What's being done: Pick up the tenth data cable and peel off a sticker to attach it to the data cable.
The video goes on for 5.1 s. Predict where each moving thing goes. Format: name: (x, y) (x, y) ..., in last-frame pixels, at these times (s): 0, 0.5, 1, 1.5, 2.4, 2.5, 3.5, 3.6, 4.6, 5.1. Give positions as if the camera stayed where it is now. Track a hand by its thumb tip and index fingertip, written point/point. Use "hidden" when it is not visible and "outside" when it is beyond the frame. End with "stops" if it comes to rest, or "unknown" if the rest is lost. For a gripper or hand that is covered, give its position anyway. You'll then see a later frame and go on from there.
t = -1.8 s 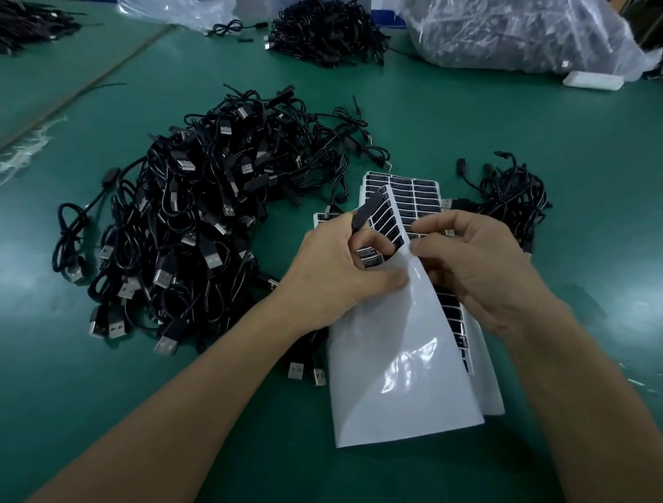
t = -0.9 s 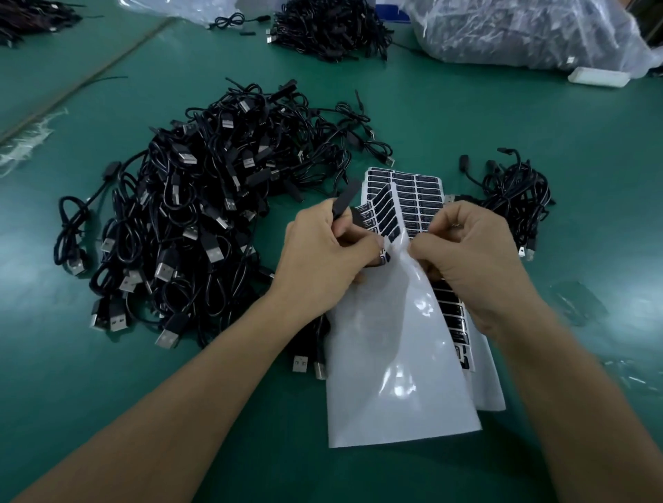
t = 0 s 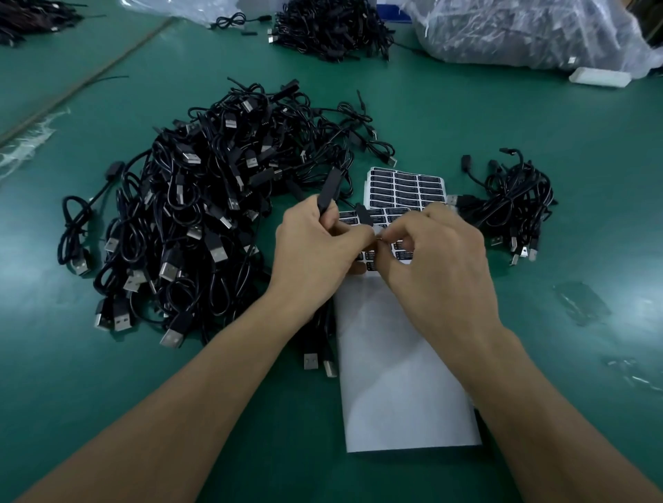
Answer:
bundled black USB data cable: (320, 322) (321, 323) (320, 322) (321, 325) (339, 305) (341, 303) stops
small black label sticker: (378, 233) (379, 227) (393, 217) (415, 163) (398, 206) (398, 206) (389, 213) stops
left hand: (372, 232)/(325, 229) (371, 210)/(341, 233) (376, 225)/(341, 231) (375, 221)/(389, 266) (379, 226)/(386, 216) (384, 232)/(386, 214) (392, 238)/(387, 219) (393, 240)/(388, 220) stops
right hand: (376, 243)/(383, 239) (385, 234)/(381, 240) (395, 223)/(395, 227) (388, 214)/(411, 171) (401, 210)/(397, 213) (400, 211)/(395, 217) (392, 217)/(389, 219) stops

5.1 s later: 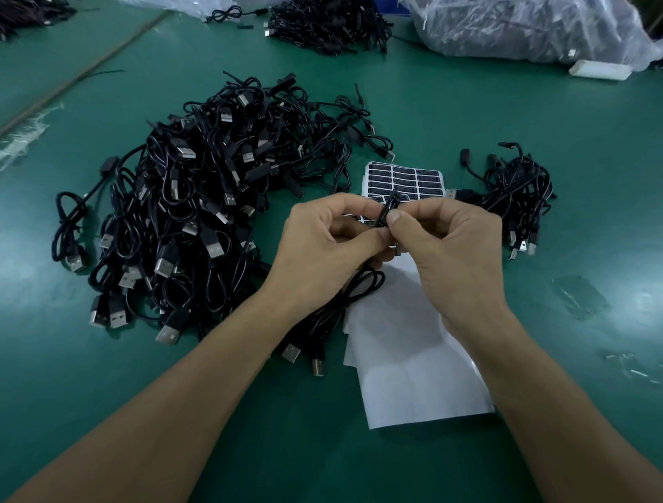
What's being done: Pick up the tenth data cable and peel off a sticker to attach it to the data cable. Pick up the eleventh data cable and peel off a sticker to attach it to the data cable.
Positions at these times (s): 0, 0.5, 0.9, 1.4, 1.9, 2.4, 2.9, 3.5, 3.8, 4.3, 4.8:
white backing sheet with black stickers: (410, 316) (410, 316) (410, 316) (410, 316) (410, 316) (410, 316) (410, 316) (410, 316) (410, 316) (410, 316) (418, 305)
bundled black USB data cable: (343, 298) (344, 296) (343, 297) (343, 297) (342, 297) (341, 298) (341, 299) (342, 303) (354, 255) (508, 161) (518, 170)
small black label sticker: (390, 206) (390, 201) (390, 202) (389, 205) (388, 205) (389, 206) (388, 204) (396, 214) (340, 156) (460, 102) (497, 134)
left hand: (389, 232)/(388, 219) (380, 223)/(389, 211) (381, 226)/(395, 207) (384, 230)/(392, 209) (381, 229)/(386, 210) (381, 229)/(384, 216) (377, 227)/(384, 218) (400, 227)/(391, 233) (348, 169)/(347, 181) (263, 154)/(290, 170) (414, 284)/(380, 250)
right hand: (392, 213)/(388, 216) (397, 210)/(389, 213) (396, 210)/(388, 218) (395, 211)/(383, 219) (392, 211)/(384, 217) (387, 215)/(385, 218) (386, 213)/(423, 215) (426, 179)/(397, 222) (319, 266)/(340, 258) (484, 149)/(488, 174) (495, 165)/(510, 147)

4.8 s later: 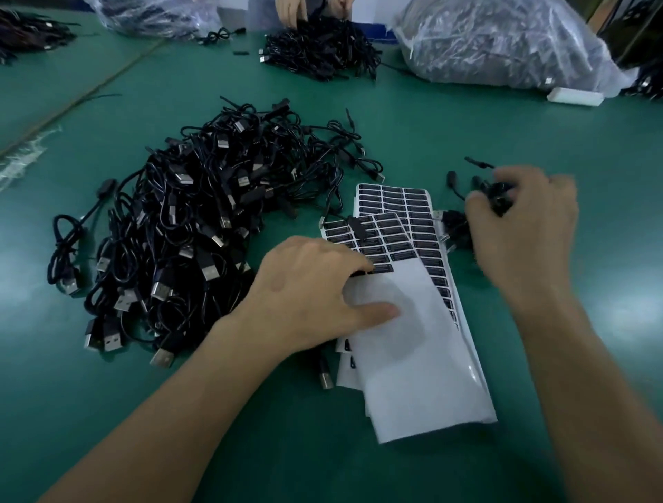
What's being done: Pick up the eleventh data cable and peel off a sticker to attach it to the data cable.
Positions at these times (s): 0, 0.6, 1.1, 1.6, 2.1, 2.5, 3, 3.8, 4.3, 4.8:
white backing sheet with black stickers: (406, 327) (392, 329) (391, 329) (389, 328) (400, 326) (410, 328) (399, 314) (386, 319) (377, 318) (391, 334)
bundled black USB data cable: (333, 199) (340, 220) (337, 218) (327, 174) (303, 301) (292, 305) (305, 335) (299, 349) (296, 347) (300, 336)
small black label sticker: hidden hidden hidden hidden hidden (393, 273) (385, 257) hidden hidden (356, 250)
left hand: (403, 305)/(371, 270) (331, 225)/(356, 202) (333, 217)/(341, 209) (309, 115)/(309, 120) (380, 203)/(350, 215) (346, 186)/(351, 211) (378, 246)/(345, 242) (394, 267)/(345, 250) (377, 270)/(338, 251) (335, 244)/(309, 234)
right hand: (477, 190)/(491, 173) (375, 259)/(374, 264) (375, 257)/(375, 264) (376, 258)/(374, 263) (401, 250)/(407, 239) (382, 279)/(422, 254) (399, 243)/(420, 274) (384, 242)/(408, 281) (383, 243)/(399, 284) (406, 261)/(438, 288)

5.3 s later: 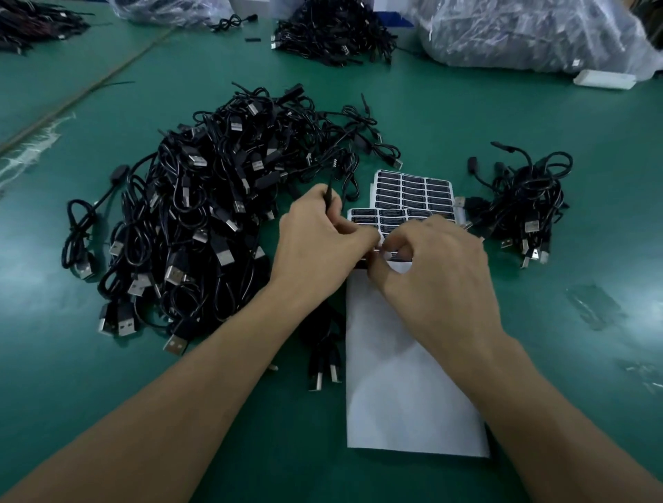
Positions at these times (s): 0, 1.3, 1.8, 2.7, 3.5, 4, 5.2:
small black label sticker: (377, 244) (409, 201) (424, 174) (395, 207) (396, 212) stops
left hand: (369, 238)/(333, 223) (350, 194)/(362, 226) (374, 209)/(372, 236) (381, 218)/(393, 235) (388, 234)/(393, 255) (395, 235)/(389, 262) (396, 235)/(391, 261)
right hand: (373, 251)/(385, 246) (411, 204)/(409, 210) (395, 212)/(422, 181) (401, 212)/(396, 212) (399, 212)/(399, 215) stops

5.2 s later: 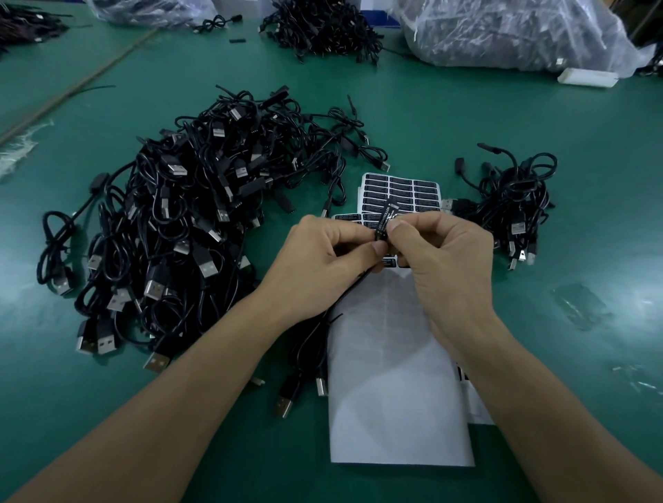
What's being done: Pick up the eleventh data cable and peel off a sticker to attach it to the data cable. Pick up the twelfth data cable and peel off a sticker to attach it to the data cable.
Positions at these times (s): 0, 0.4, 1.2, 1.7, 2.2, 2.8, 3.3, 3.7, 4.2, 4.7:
bundled black USB data cable: (317, 337) (327, 331) (328, 330) (328, 330) (328, 331) (328, 330) (328, 332) (328, 333) (318, 336) (316, 339)
left hand: (383, 241)/(379, 268) (384, 238)/(385, 263) (376, 241)/(384, 245) (373, 244)/(385, 248) (376, 248)/(383, 252) (371, 246)/(379, 253) (371, 247)/(380, 252) (369, 242)/(379, 248) (373, 240)/(380, 248) (369, 226)/(380, 233)
right hand: (387, 221)/(387, 226) (388, 223)/(385, 224) (383, 225)/(381, 230) (384, 226)/(380, 231) (385, 227)/(382, 235) (384, 227)/(378, 222) (384, 226)/(380, 233) (374, 223)/(410, 215) (381, 218)/(382, 231) (381, 215)/(372, 238)

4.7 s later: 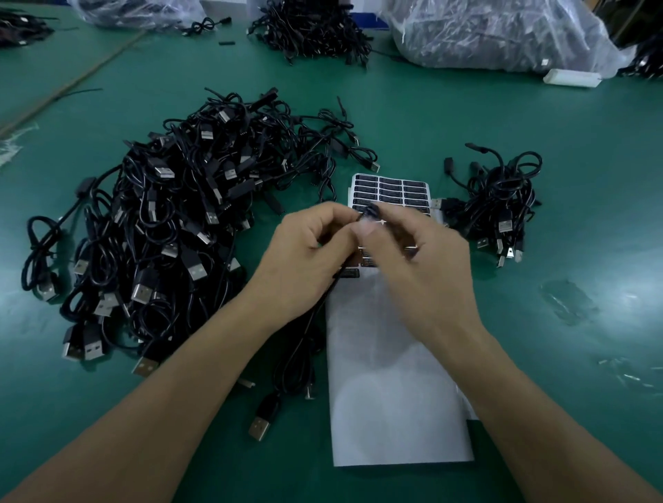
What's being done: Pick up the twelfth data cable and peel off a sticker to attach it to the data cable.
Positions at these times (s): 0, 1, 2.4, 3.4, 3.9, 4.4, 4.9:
white backing sheet with black stickers: (386, 338) (386, 338) (386, 338) (386, 338) (391, 340) (419, 337) (414, 329)
bundled black USB data cable: (307, 339) (508, 157) (513, 179) stops
bundled black USB data cable: hidden hidden (350, 253) (393, 253) (344, 225) (334, 230) (334, 246)
small black label sticker: (370, 213) (489, 124) hidden hidden hidden hidden hidden
left hand: (359, 226)/(370, 233) (291, 188)/(309, 204) (302, 228)/(307, 255) (418, 272)/(395, 251) (348, 213)/(334, 254) (365, 221)/(325, 262) (385, 275)/(339, 258)
right hand: (370, 214)/(362, 238) (502, 134)/(533, 169) (367, 226)/(363, 228) (389, 222)/(395, 218) (362, 265)/(405, 231) (377, 271)/(428, 230) (399, 235)/(408, 184)

